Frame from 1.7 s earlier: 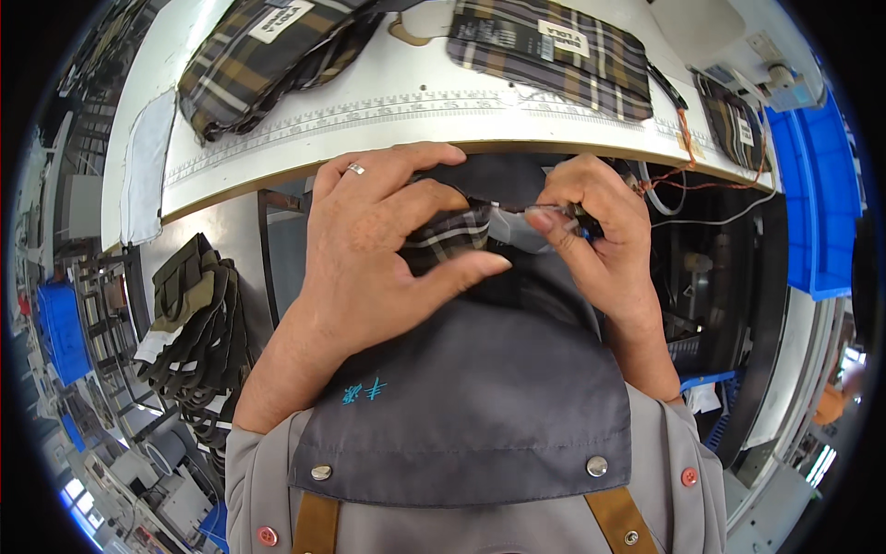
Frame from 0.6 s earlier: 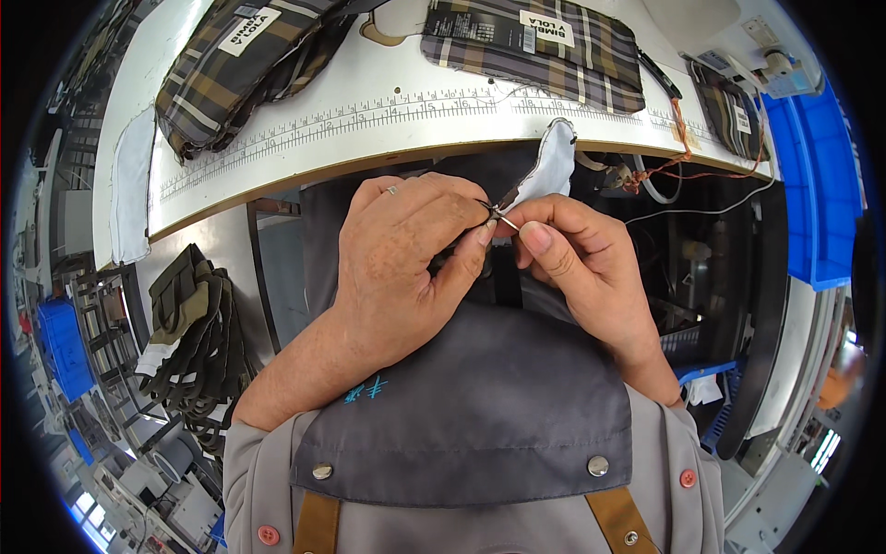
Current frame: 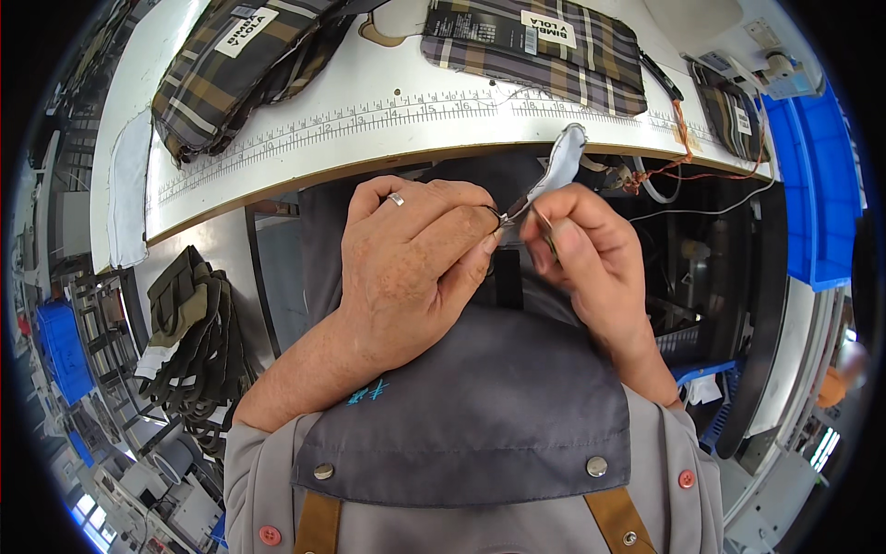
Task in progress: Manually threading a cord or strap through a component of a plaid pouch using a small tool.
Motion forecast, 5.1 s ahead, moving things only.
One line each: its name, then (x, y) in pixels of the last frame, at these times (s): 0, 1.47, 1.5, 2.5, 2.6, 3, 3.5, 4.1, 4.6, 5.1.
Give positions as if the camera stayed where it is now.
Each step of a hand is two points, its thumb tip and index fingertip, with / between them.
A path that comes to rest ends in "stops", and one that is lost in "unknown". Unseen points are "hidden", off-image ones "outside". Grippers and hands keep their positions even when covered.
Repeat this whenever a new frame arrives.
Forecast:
thread snips: (548, 235) (526, 229) (526, 228) (556, 223) (587, 239) (593, 237) (594, 269) (587, 241) (530, 254) (537, 253)
plaid pouch panel with label: (493, 224) (442, 243) (443, 243) (453, 255) (450, 255) (448, 240) (497, 216) (441, 230) (450, 227) (455, 230)
white and black lining panel: (555, 169) (563, 176) (564, 177) (565, 183) (556, 191) (542, 216) (579, 201) (537, 223) (546, 196) (546, 194)
left hand: (475, 238)/(484, 231) (479, 223)/(489, 205) (479, 224)/(490, 206) (484, 240)/(502, 217) (481, 238)/(500, 216) (466, 236)/(461, 213) (485, 217)/(470, 220) (489, 224)/(483, 211) (487, 211)/(484, 205) (489, 222)/(490, 213)
right hand: (542, 232)/(522, 222) (529, 234)/(508, 235) (533, 231)/(508, 235) (553, 218)/(533, 231) (549, 227)/(540, 207) (540, 218)/(552, 212) (527, 235)/(530, 221) (535, 231)/(521, 227) (539, 261)/(498, 264) (546, 236)/(494, 238)

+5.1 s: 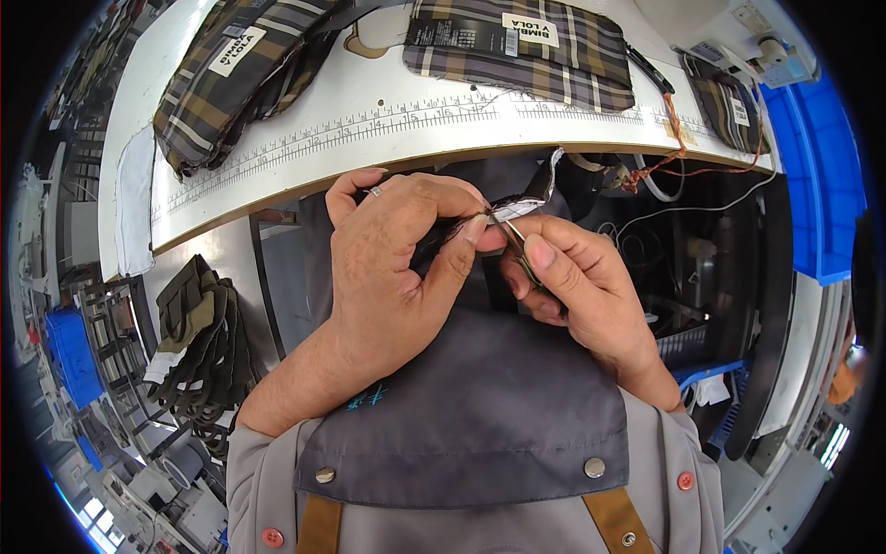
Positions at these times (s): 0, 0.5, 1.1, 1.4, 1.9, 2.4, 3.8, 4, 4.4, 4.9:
thread snips: (523, 256) (515, 241) (511, 238) (545, 218) (610, 232) (590, 252) (519, 224) (522, 223) (577, 200) (591, 239)
plaid pouch panel with label: (440, 235) (446, 238) (450, 249) (464, 265) (455, 242) (449, 244) (454, 247) (460, 254) (467, 273) (465, 246)
white and black lining panel: (530, 197) (531, 196) (532, 204) (536, 201) (537, 241) (528, 254) (527, 193) (535, 188) (542, 239) (545, 255)
left hand: (474, 226)/(474, 218) (473, 230)/(475, 224) (482, 239)/(478, 235) (486, 254)/(488, 250) (458, 214)/(453, 213) (485, 235)/(470, 227) (495, 233)/(490, 222) (497, 238)/(495, 229) (504, 262)/(504, 254) (466, 229)/(459, 220)
right hand: (530, 238)/(481, 243) (524, 238)/(480, 244) (521, 237)/(492, 263) (549, 225)/(519, 252) (557, 220)/(567, 216) (538, 238)/(548, 233) (528, 239)/(523, 196) (532, 240)/(527, 197) (559, 208)/(571, 170) (576, 234)/(572, 212)

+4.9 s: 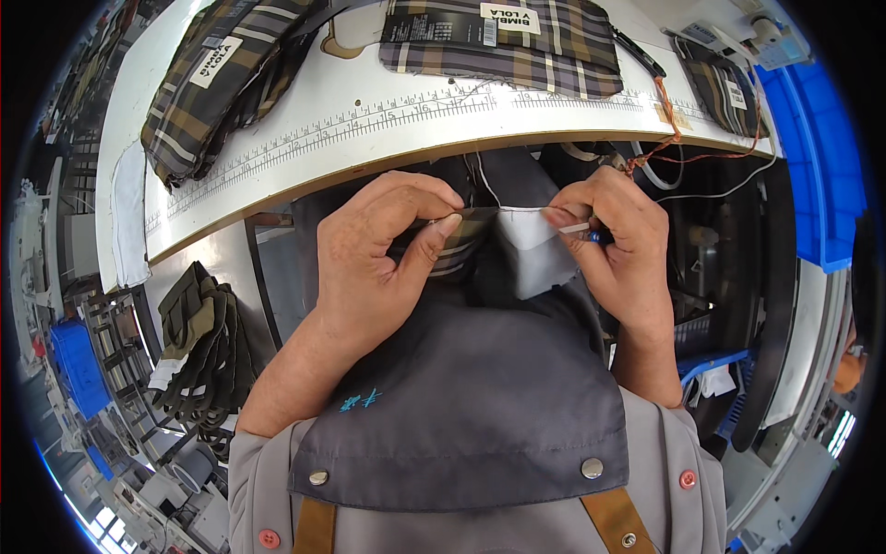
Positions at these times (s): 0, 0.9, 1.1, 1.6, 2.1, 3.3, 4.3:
thread snips: (584, 231) (541, 226) (530, 222) (530, 219) (567, 239) (531, 218) (514, 214)
plaid pouch panel with label: (451, 242) (458, 251) (461, 251) (456, 252) (461, 263) (452, 232) (453, 244)
white and black lining panel: (536, 249) (531, 202) (534, 182) (536, 177) (539, 215) (530, 194) (546, 174)
left hand: (452, 225)/(444, 217) (481, 229)/(472, 220) (482, 228)/(474, 218) (488, 231)/(480, 220) (495, 244)/(491, 235) (482, 217)/(471, 212) (486, 233)/(483, 223)
right hand: (569, 226)/(563, 203) (536, 231)/(543, 182) (525, 233)/(525, 191) (523, 228)/(525, 188) (538, 225)/(543, 183) (524, 229)/(526, 170) (526, 229)/(511, 183)

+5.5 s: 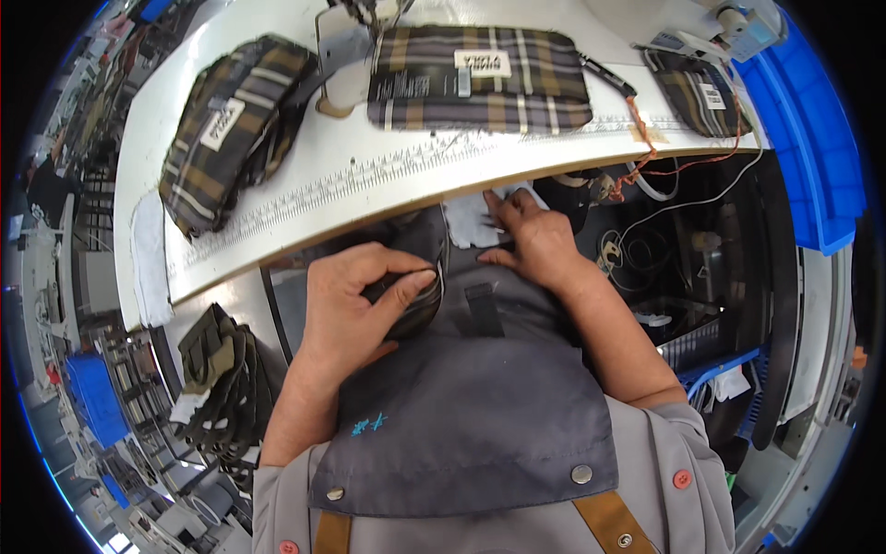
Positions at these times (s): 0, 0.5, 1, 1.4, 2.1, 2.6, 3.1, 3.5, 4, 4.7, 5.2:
thread snips: hidden (593, 245) (605, 262) (621, 271) (646, 267) (697, 276) (684, 245) (676, 227) (641, 249) hidden hidden
plaid pouch panel with label: (413, 295) (408, 271) (550, 24) (495, 75) stops
white and black lining panel: (479, 217) (534, 218) (552, 233) (574, 243) (609, 248) (665, 253) (705, 211) hidden hidden hidden hidden
left hand: (424, 279)/(417, 260) (404, 280)/(396, 267) (503, 96)/(550, 93) (492, 171)/(498, 133) (455, 262)/(462, 246) (433, 258)/(438, 246) (416, 254)/(418, 245) (423, 268)/(423, 258) (508, 237)/(527, 233) (474, 184)/(538, 190) (485, 188)/(544, 194)
right hand: (489, 248)/(490, 197) (582, 243)/(569, 225) (593, 261)/(584, 245) (599, 266)/(600, 259) (624, 257)/(620, 253) (686, 256)/(682, 252) (713, 210)/(715, 215) (668, 216)/(665, 215) (636, 238)/(626, 240) (663, 212)/(659, 209) (649, 205)/(644, 206)

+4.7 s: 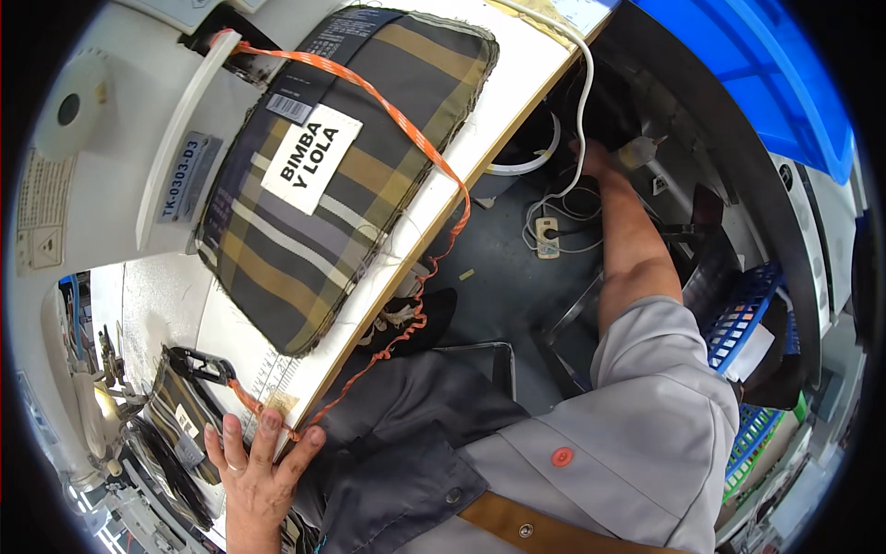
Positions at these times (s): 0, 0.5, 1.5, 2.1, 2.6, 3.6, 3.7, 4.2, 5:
thread snips: hidden hidden hidden hidden (427, 388) (389, 384) (377, 395) (361, 473) (291, 533)
plaid pouch panel with label: (159, 478) (159, 478) (159, 478) (157, 511) (164, 524) (172, 456) (172, 466) outside (254, 529)
left hand: (278, 443)/(308, 429) (281, 448)/(312, 433) (282, 492)/(264, 489) (188, 515)/(175, 515) (167, 542)/(160, 536) (170, 472)/(170, 470) (161, 478)/(163, 479) outside (255, 513)/(251, 502)
right hand: (571, 148)/(566, 144) (553, 148)/(550, 151) (507, 292)/(511, 291) (475, 310)/(464, 300) (411, 398)/(411, 388) (378, 393)/(379, 383) (365, 404)/(367, 393) (350, 466)/(343, 455) (304, 533)/(269, 518)

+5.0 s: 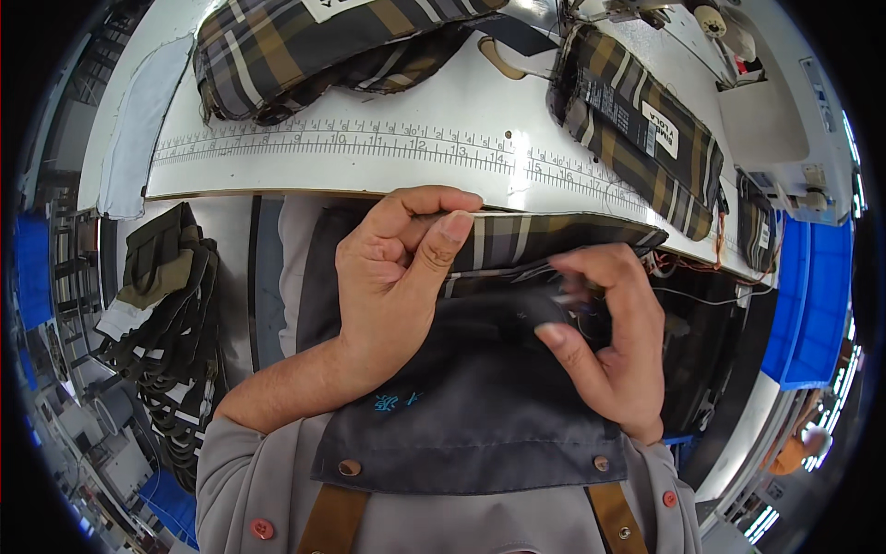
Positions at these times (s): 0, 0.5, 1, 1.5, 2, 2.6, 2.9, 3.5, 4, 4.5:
thread snips: (576, 307) (542, 268) (546, 268) (543, 267) (540, 267) (541, 261) (548, 268) (575, 253) (561, 268) (596, 264)
plaid pouch panel with label: (533, 247) (494, 266) (500, 264) (496, 264) (496, 264) (499, 268) (506, 265) (521, 272) (519, 266) (532, 270)
left hand: (457, 217)/(464, 198) (496, 274)/(501, 221) (498, 279)/(497, 214) (498, 279)/(495, 211) (499, 280)/(497, 214) (502, 277)/(498, 211) (498, 275)/(494, 211) (504, 280)/(503, 218) (497, 273)/(493, 213) (500, 279)/(498, 221)
right hand: (544, 321)/(566, 261) (533, 281)/(545, 216) (538, 276)/(551, 214) unknown

